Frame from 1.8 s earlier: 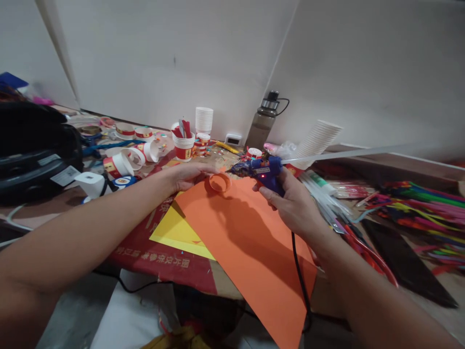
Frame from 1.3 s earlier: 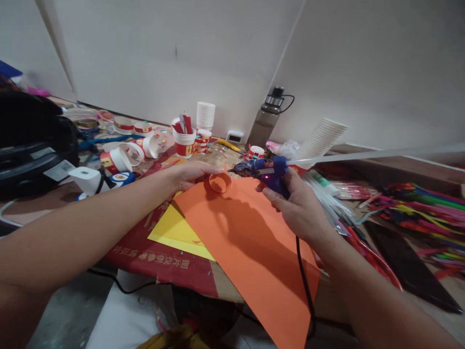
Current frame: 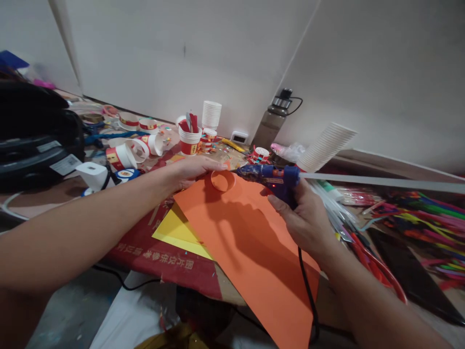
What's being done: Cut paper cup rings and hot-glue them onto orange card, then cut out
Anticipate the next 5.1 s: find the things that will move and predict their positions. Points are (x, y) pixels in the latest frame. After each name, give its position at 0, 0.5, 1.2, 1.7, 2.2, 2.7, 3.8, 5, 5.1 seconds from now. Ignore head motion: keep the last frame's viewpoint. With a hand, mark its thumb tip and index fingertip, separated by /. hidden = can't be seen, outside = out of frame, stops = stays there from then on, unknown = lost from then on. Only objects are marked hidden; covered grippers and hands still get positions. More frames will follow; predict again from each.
blue hot glue gun: (279, 179) (315, 164) (282, 175) (279, 177) (275, 180) (275, 181) (271, 184) stops
orange card sheet: (256, 242) (246, 200) (261, 203) (263, 208) (264, 207) (264, 211) stops
orange paper ring: (223, 180) (214, 149) (228, 180) (229, 188) (229, 186) (229, 191) stops
left hand: (228, 170)/(230, 173) (219, 135)/(223, 141) (228, 168)/(232, 169) (231, 178)/(235, 177) (230, 175)/(234, 175) (231, 180)/(233, 178) (228, 183)/(232, 179) stops
right hand: (269, 195)/(270, 180) (294, 183)/(300, 172) (273, 191)/(275, 174) (274, 193)/(274, 174) (270, 196)/(270, 183) (272, 195)/(271, 182) (266, 198)/(266, 186) stops

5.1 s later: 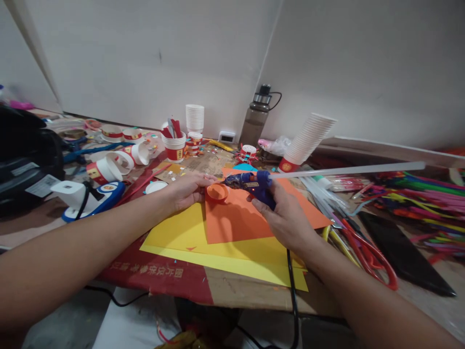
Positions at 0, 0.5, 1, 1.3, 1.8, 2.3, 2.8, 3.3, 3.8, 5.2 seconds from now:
left hand: (214, 183)/(218, 179) (215, 183)/(219, 179) (217, 184)/(220, 181) (217, 185)/(220, 180) (217, 184)/(219, 181) (217, 186)/(220, 181) (215, 176)/(215, 176) (214, 199)/(223, 172) (216, 201)/(226, 173) (218, 206)/(228, 172)

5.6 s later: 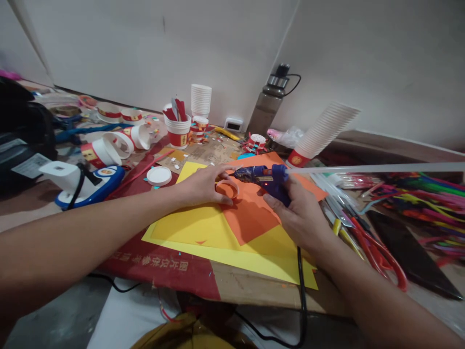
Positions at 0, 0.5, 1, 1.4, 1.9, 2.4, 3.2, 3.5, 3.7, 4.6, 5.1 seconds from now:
blue hot glue gun: (269, 178) (265, 180) (262, 183) (258, 183) (258, 183) (257, 182) (265, 180) (259, 183) (257, 184) (251, 184) (251, 184)
right hand: (264, 193)/(265, 180) (264, 195)/(263, 183) (262, 198)/(260, 185) (259, 199)/(258, 184) (259, 198)/(257, 184) (259, 198)/(258, 185) (266, 195)/(264, 181) (261, 198)/(260, 187) (260, 197)/(259, 191) (256, 197)/(255, 190) (256, 198)/(255, 189)

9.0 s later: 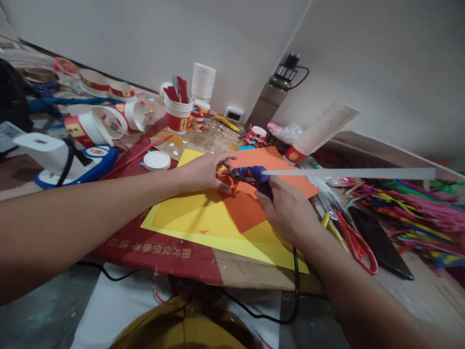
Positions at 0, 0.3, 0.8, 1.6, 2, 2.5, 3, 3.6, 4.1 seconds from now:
right hand: (259, 190)/(258, 186) (265, 191)/(262, 183) (261, 191)/(259, 184) (263, 192)/(262, 188) (254, 189)/(253, 183) (249, 189)/(249, 176) (254, 189)/(252, 179) (260, 193)/(258, 184) (259, 191)/(256, 184)

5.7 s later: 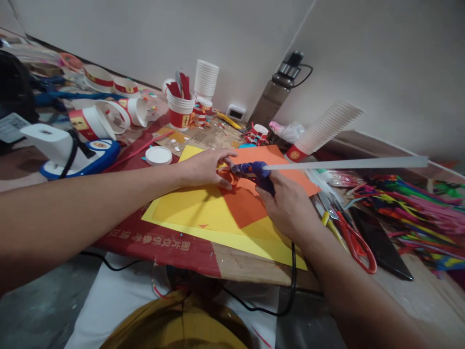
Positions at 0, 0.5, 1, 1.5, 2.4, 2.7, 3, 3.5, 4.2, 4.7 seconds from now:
left hand: (232, 188)/(240, 156) (232, 188)/(240, 156) (231, 188)/(243, 155) (232, 189)/(242, 156) (232, 188)/(241, 156) (232, 189)/(241, 156) (232, 188)/(242, 156) (229, 183)/(239, 154) (224, 179)/(233, 156) (226, 167)/(230, 154)
right hand: (260, 187)/(258, 180) (262, 188)/(260, 180) (265, 189)/(264, 179) (264, 188)/(262, 178) (259, 188)/(257, 181) (259, 189)/(256, 181) (258, 187)/(255, 179) (263, 189)/(262, 181) (253, 188)/(251, 177) (267, 188)/(264, 173)

